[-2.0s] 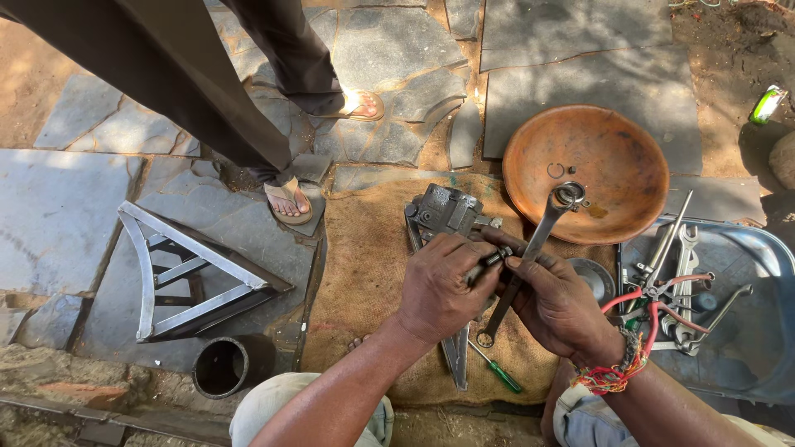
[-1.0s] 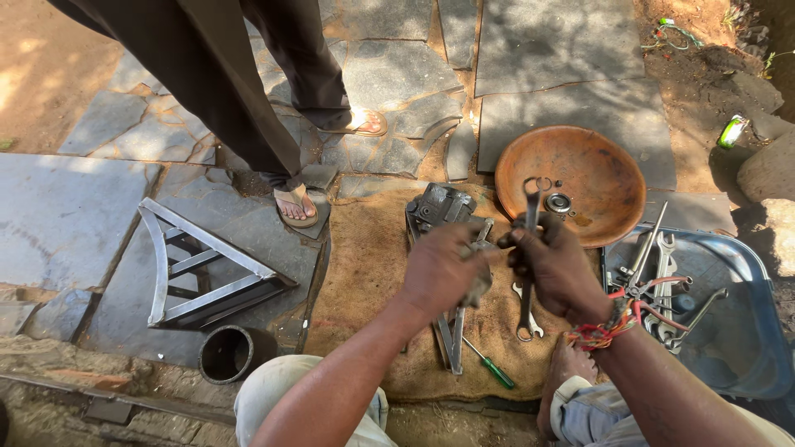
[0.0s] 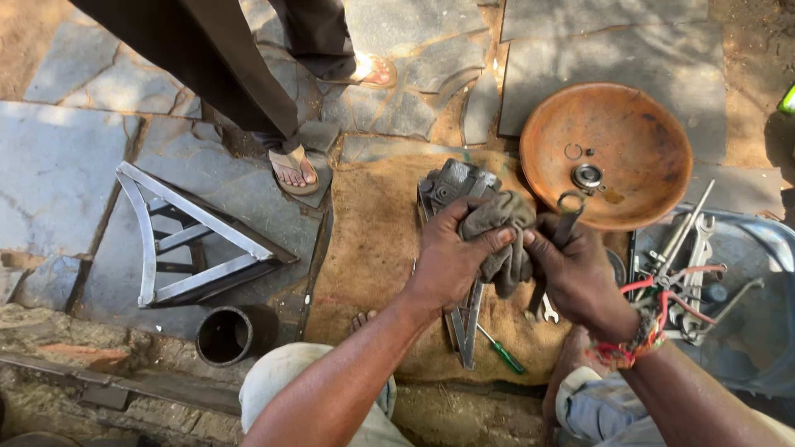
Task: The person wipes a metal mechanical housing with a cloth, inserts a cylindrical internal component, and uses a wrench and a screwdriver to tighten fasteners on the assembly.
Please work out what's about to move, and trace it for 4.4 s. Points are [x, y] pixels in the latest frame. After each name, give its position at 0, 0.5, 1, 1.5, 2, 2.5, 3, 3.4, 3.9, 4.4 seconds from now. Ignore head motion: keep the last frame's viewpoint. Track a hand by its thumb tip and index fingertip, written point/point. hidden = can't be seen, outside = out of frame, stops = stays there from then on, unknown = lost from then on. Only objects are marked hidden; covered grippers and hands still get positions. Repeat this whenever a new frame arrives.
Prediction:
long ring spanner: [554, 251] [548, 279] [542, 305] [552, 291] [563, 277] [563, 272] [574, 249] [565, 278] [589, 260] [570, 275]
grey cloth rag: [502, 236] [503, 227] [530, 228] [509, 239] [471, 195] [509, 239] [513, 247] [522, 250] [517, 247] [525, 256]
small cylindrical metal component: hidden hidden hidden hidden [522, 233] hidden hidden hidden [547, 240] hidden
left hand: [508, 233]/[501, 211] [488, 207]/[490, 192] [538, 245]/[525, 207] [524, 223]/[513, 214] [483, 204]/[483, 203] [524, 235]/[517, 225] [522, 243]/[521, 220] [535, 230]/[530, 213] [525, 241]/[529, 240] [553, 260]/[538, 243]
right hand: [523, 233]/[517, 245] [511, 249]/[510, 264] [514, 256]/[513, 276] [507, 263]/[519, 254] [541, 241]/[525, 253] [534, 261]/[525, 249] [533, 247]/[538, 256] [549, 249]/[539, 268] [554, 247]/[548, 231] [557, 239]/[548, 264]

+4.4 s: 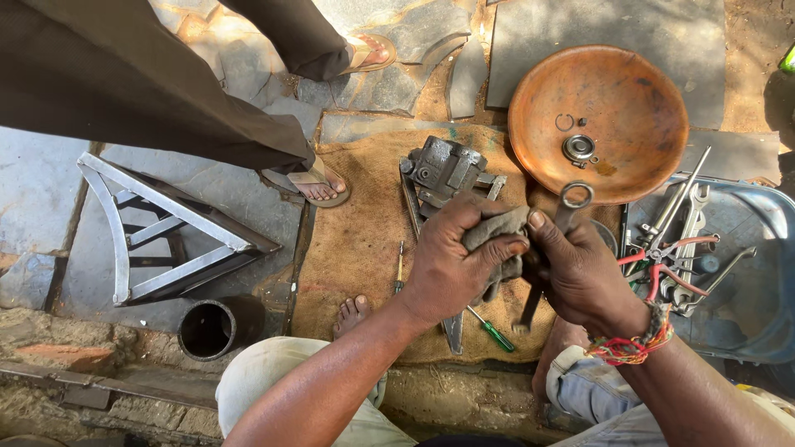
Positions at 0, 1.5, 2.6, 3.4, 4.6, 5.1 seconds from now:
long ring spanner: [550, 255] [555, 246] [557, 240] [582, 221] [555, 227] [536, 232]
grey cloth rag: [499, 238] [485, 231] [476, 214] [473, 232] [475, 243] [479, 241]
small cylindrical metal component: hidden [527, 219] [516, 229] [521, 198] [504, 221] [501, 231]
left hand: [528, 241]/[512, 223] [510, 224]/[498, 229] [488, 200]/[490, 208] [464, 189]/[465, 190] [494, 234]/[481, 226] [498, 246]/[486, 239]
right hand: [536, 217]/[527, 245] [547, 200]/[533, 215] [508, 243]/[499, 225] [531, 216]/[536, 194] [512, 231]/[512, 209] [513, 223]/[518, 254]

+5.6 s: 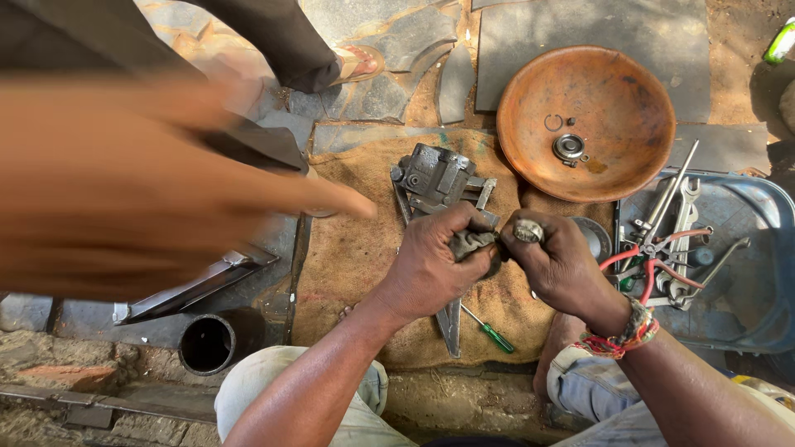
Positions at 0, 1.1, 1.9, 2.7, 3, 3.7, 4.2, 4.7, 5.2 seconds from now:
long ring spanner: [528, 238] [556, 234] [554, 240] [533, 238] [538, 250] [535, 258] [546, 249] [589, 239] [551, 252]
grey cloth rag: [472, 246] [480, 242] [467, 233] [470, 240] [478, 250] [477, 224] [477, 250] [473, 300] [481, 299]
small cylindrical metal component: hidden hidden [510, 210] [499, 217] [505, 221] [500, 229] [508, 216] [588, 193] [579, 120]
left hand: [489, 254]/[485, 240] [482, 229]/[482, 219] [470, 217]/[474, 198] [492, 232]/[484, 214] [494, 240]/[484, 222] [493, 227]/[486, 212] [466, 206]/[465, 216] [493, 301]/[480, 295] [502, 283]/[491, 277]
right hand: [506, 235]/[505, 248] [511, 224]/[510, 204] [519, 221]/[506, 205] [501, 232]/[497, 207] [511, 235]/[503, 211] [500, 235]/[502, 222] [525, 216]/[524, 218] [588, 193]/[587, 196] [542, 208]/[534, 213]

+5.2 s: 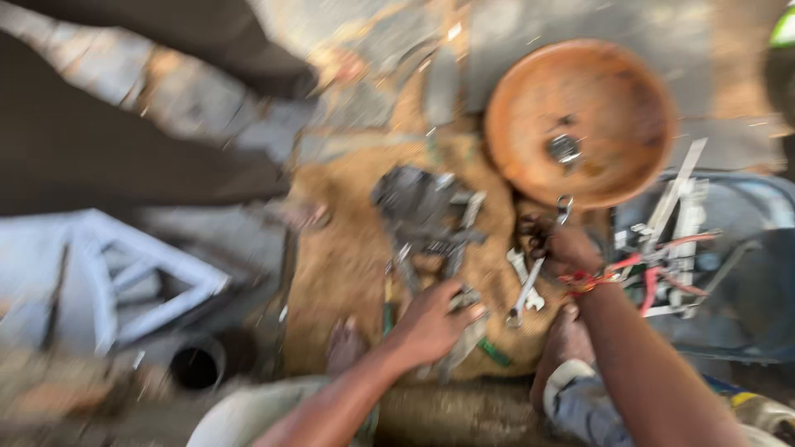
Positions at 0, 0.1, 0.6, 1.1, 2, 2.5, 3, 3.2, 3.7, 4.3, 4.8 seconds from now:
long ring spanner: [540, 261] [530, 268] [533, 302] [522, 314] stops
grey cloth rag: [462, 325] [459, 342] [436, 345] [468, 314] [480, 264] [482, 257] [503, 270] [497, 268] [500, 280] [495, 288] [495, 288]
dark metal mechanical housing: [420, 209] [420, 209] [420, 209] [420, 209] [433, 205] [429, 199] [427, 250] [428, 254] [437, 251] [437, 252] [434, 246]
left hand: [483, 309]/[472, 301] [484, 324]/[476, 324] [478, 320]/[465, 314] [494, 322]/[481, 311] [413, 194]/[392, 194] [407, 193]/[391, 194] [424, 269]/[388, 254] [424, 265]/[393, 264] [447, 241]/[405, 216] [428, 228]/[398, 238] [439, 257]/[401, 220]
right hand: [531, 216]/[523, 221] [516, 222]/[508, 227] [521, 259]/[541, 263] [487, 253]/[476, 261] [470, 255]/[480, 238] [484, 246]/[482, 239] [502, 261]/[490, 244] [503, 264]/[489, 245] [503, 265]/[502, 236] [482, 251]/[485, 250] [495, 257]/[500, 237]

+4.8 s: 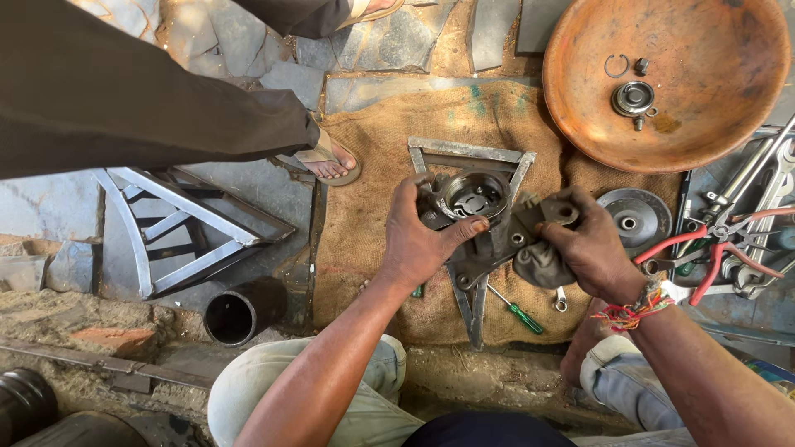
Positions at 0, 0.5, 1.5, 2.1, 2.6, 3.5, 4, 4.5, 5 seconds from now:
grey cloth rag: [542, 264] [546, 258] [554, 248] [534, 292] stops
dark metal mechanical housing: [476, 217] [474, 207] [500, 195] [481, 199] [470, 216] [515, 195] [509, 199] [509, 218] [469, 219]
large open-end wrench: [770, 214] [770, 214] [770, 214] [770, 214] [769, 240] [560, 244] [532, 281] [549, 253] [590, 261]
left hand: [480, 229]/[436, 183] [416, 178]/[424, 185] [505, 219]/[455, 163] [478, 235]/[434, 177] [467, 250]/[434, 191] [505, 233]/[474, 157] [508, 225]/[468, 162] [500, 245]/[467, 178] [477, 231]/[428, 189]
right hand: [539, 227]/[546, 205] [515, 207]/[522, 170] [549, 245]/[569, 214] [783, 202]/[782, 202] [778, 193]/[794, 197] [545, 310]/[565, 305] [544, 311]/[565, 301] [553, 298]/[571, 280] [564, 305]/[571, 302]

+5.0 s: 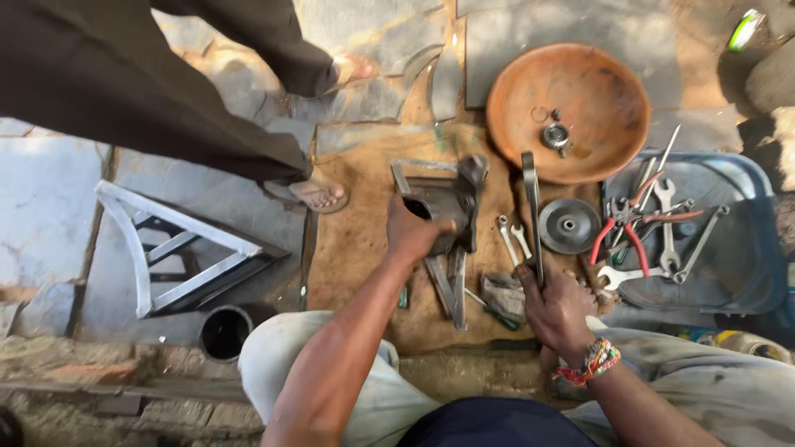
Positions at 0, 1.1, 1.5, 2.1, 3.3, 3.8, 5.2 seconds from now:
dark metal mechanical housing: [445, 211] [426, 215] [427, 218] [426, 218] [428, 214] [425, 217] [417, 223]
large open-end wrench: [534, 223] [486, 285] [494, 276] [489, 304] [450, 279] [493, 268] [410, 288]
left hand: [451, 223]/[411, 196] [429, 224]/[394, 203] [429, 225]/[395, 203] [426, 228]/[396, 208] [423, 226]/[394, 208] [425, 222]/[395, 205] [415, 226]/[388, 204]
right hand: [523, 268]/[529, 271] [509, 315]/[507, 297] [518, 302]/[517, 292] [511, 312]/[504, 293] [461, 292]/[465, 287] [494, 296]/[498, 284] [445, 307]/[447, 292]

